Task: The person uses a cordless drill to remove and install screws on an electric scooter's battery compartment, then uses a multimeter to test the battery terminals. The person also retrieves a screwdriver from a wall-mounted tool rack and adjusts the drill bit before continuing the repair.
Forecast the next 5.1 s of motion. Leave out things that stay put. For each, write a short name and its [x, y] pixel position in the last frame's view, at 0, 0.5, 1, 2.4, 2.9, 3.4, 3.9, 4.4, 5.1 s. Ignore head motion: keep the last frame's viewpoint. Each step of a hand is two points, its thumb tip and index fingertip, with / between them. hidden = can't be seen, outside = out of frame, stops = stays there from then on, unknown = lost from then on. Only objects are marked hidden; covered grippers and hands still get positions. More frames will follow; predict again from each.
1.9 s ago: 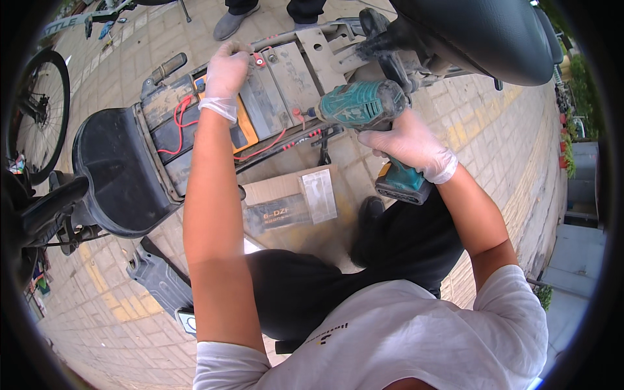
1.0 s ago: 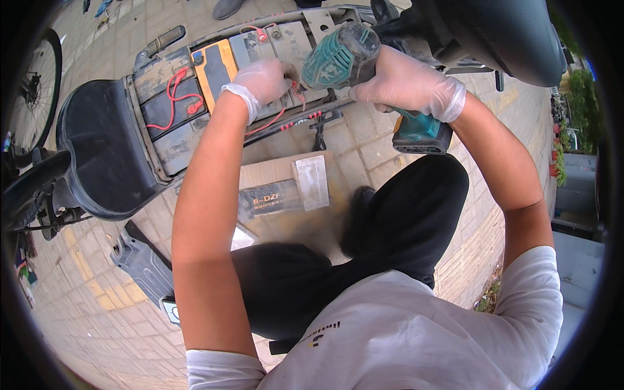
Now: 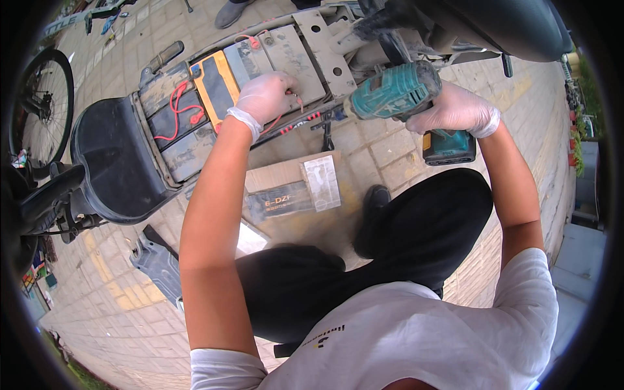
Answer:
teal cordless drill: [400, 94] [418, 151] [408, 159] stops
short red jumper wire: [247, 38] [247, 38] [247, 38] [240, 38] [280, 12] outside [265, 19] [267, 17] [271, 13]
long red battery cable: [278, 119] [250, 138] stops
left hand: [294, 99]/[294, 93] [268, 83]/[273, 84] [311, 89]/[308, 95] [319, 154]/[306, 156] [297, 111]/[282, 93] [297, 111]/[280, 92] [292, 97]/[288, 88] [298, 107]/[287, 88] [298, 106]/[294, 95]
right hand: [416, 127]/[395, 104] [421, 168]/[412, 159] [429, 137]/[426, 132] [241, 32]/[252, 37] outside/[256, 4] [245, 2]/[231, 1] outside outside outside

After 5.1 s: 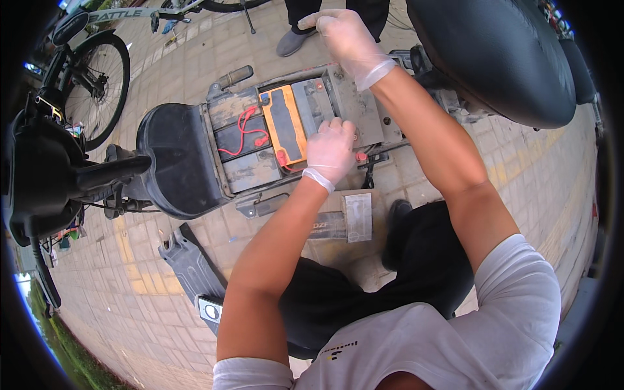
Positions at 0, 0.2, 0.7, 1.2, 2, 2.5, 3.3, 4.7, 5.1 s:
teal cordless drill: [436, 214] [436, 214] [436, 214] [436, 214] [436, 214] [474, 223] [495, 246] [452, 234] [453, 235]
dusty grey-topped battery: [356, 107] [359, 113] [379, 123] [405, 221] [414, 250] [414, 240] stops
short red jumper wire: [336, 60] [346, 65] [393, 88] [454, 225] [416, 195] [408, 188] [405, 176] [414, 179] [417, 180]
left hand: [350, 146]/[348, 137] [358, 159]/[351, 145] [374, 193]/[379, 181] [390, 289]/[397, 285] [394, 246]/[388, 235] [403, 211]/[388, 213] [406, 208]/[396, 205] [413, 223]/[411, 205] [413, 221]/[413, 211]
right hand: [316, 24]/[303, 29] [320, 27]/[299, 28] [409, 31]/[356, 6] [496, 236]/[472, 213] [424, 209]/[413, 204] [456, 217]/[453, 212] [465, 254]/[464, 240] [449, 240]/[444, 226] [451, 243]/[449, 232]

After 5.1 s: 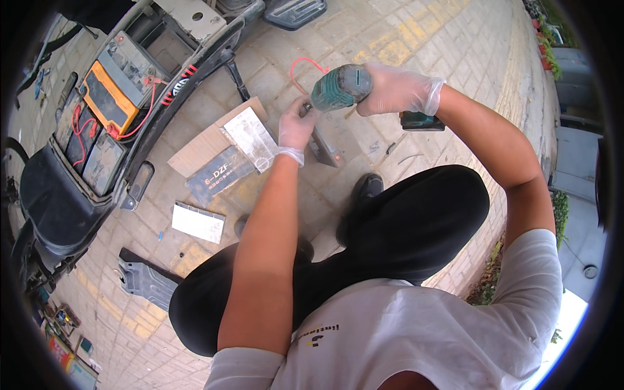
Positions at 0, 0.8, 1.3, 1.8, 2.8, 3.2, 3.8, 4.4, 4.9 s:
teal cordless drill: [343, 88] [405, 114] [401, 125] [403, 124] [403, 124] [403, 124] [403, 124] hidden hidden
dusty grey-topped battery: [330, 139] [330, 139] [330, 139] [330, 139] [322, 129] [322, 125] [418, 173] [384, 335] [121, 382]
short red jumper wire: [296, 63] [281, 68] [248, 103] [213, 156] [215, 155] [215, 155] hidden hidden hidden
grey analog battery tester: hidden hidden hidden hidden [190, 316] [202, 333] outside outside outside
left hand: [319, 112]/[313, 101] [305, 105]/[295, 99] [290, 114]/[286, 116] [229, 162]/[228, 164] [195, 300]/[207, 305] [204, 321]/[208, 335] outside outside outside
right hand: [366, 110]/[359, 98] [399, 124]/[395, 120] [400, 104]/[402, 103] [337, 135]/[348, 107] [323, 142]/[345, 121] [321, 148]/[348, 124] [431, 202]/[434, 143] [422, 333]/[438, 287] [138, 388]/[125, 372]

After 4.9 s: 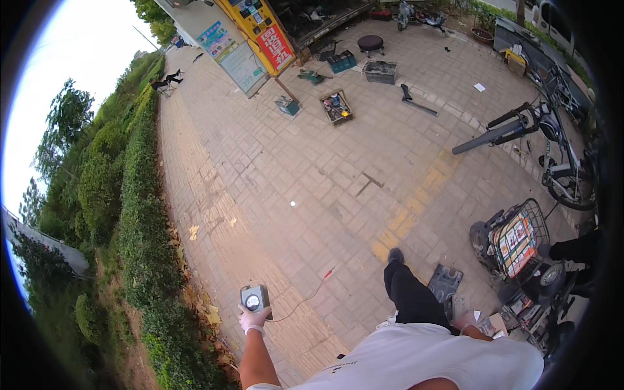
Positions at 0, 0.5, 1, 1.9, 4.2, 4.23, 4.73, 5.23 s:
dusty grey-topped battery: [458, 308] [411, 175] [321, 95] [298, 107] hidden hidden hidden hidden
grey analog battery tester: [254, 301] [264, 261] [240, 190] [261, 136] [319, 10] [319, 10] outside outside
left hand: [270, 311]/[236, 305] [274, 259]/[250, 273] [248, 182]/[231, 201] [264, 128]/[257, 142] [323, 12]/[312, 9] [324, 12]/[313, 9] outside outside
right hand: [453, 319]/[465, 315] [413, 181]/[424, 175] [323, 96]/[328, 90] [303, 103]/[303, 102] [362, 5]/[364, 10] [364, 5]/[367, 10] outside outside

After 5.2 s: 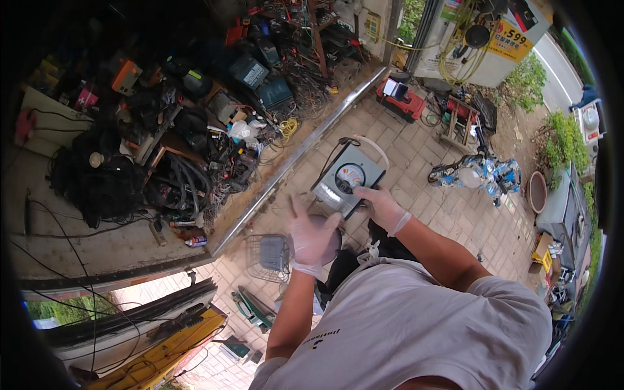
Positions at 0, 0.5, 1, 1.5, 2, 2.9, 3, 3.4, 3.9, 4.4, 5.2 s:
grey analog battery tester: [348, 179] [355, 99] [383, 74] [332, 95] [333, 86] [314, 85] [309, 81] [299, 71] [288, 58] [278, 45] [261, 62]
left hand: [336, 217]/[298, 195] [296, 136]/[306, 137] [258, 144]/[258, 144] [265, 120]/[270, 119] [269, 126]/[271, 122] [259, 100]/[271, 100] [254, 99]/[267, 98] [257, 101]/[269, 101] [264, 102]/[270, 105] [283, 78]/[284, 80] [284, 77]/[285, 74]
right hand: [357, 188]/[352, 181] [363, 101]/[355, 106] [385, 78]/[387, 82] [334, 92]/[337, 95] [333, 83]/[337, 88] [315, 85]/[318, 87] [310, 81]/[312, 81] [300, 72]/[302, 71] [290, 62]/[291, 59] [279, 50]/[281, 45] [265, 63]/[263, 61]

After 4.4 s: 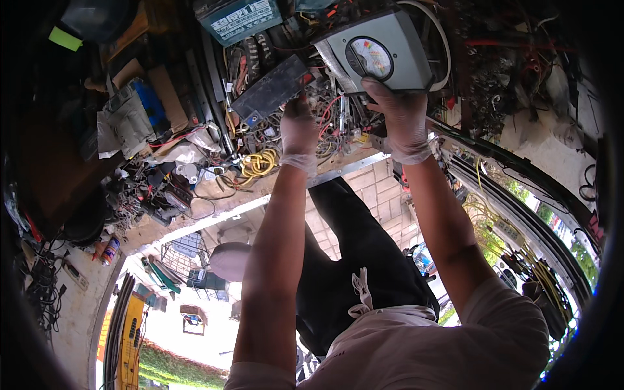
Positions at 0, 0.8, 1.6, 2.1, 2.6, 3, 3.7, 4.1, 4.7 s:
grey analog battery tester: [375, 56] [283, 66] [268, 81] [272, 77] [343, 78] [322, 178] [239, 260] [263, 300] [252, 304]
teal battery with black top: [272, 90] [272, 90] [272, 90] [272, 90] [272, 90] [272, 90] [263, 98] [265, 104] [217, 205]
left hand: [304, 98]/[304, 93] [309, 97]/[317, 102] [306, 91]/[315, 104] [304, 90]/[315, 104] [309, 142]/[314, 142] [256, 174]/[261, 169] [231, 264]/[220, 252] [255, 305]/[242, 297] [249, 310]/[231, 299]
right hand: [367, 83]/[379, 58] [297, 90]/[291, 60] [280, 103]/[277, 76] [282, 99]/[279, 73] [351, 108]/[351, 78] [341, 185]/[326, 160] [286, 109]/[252, 72] [287, 113]/[268, 91] [229, 208]/[218, 190]

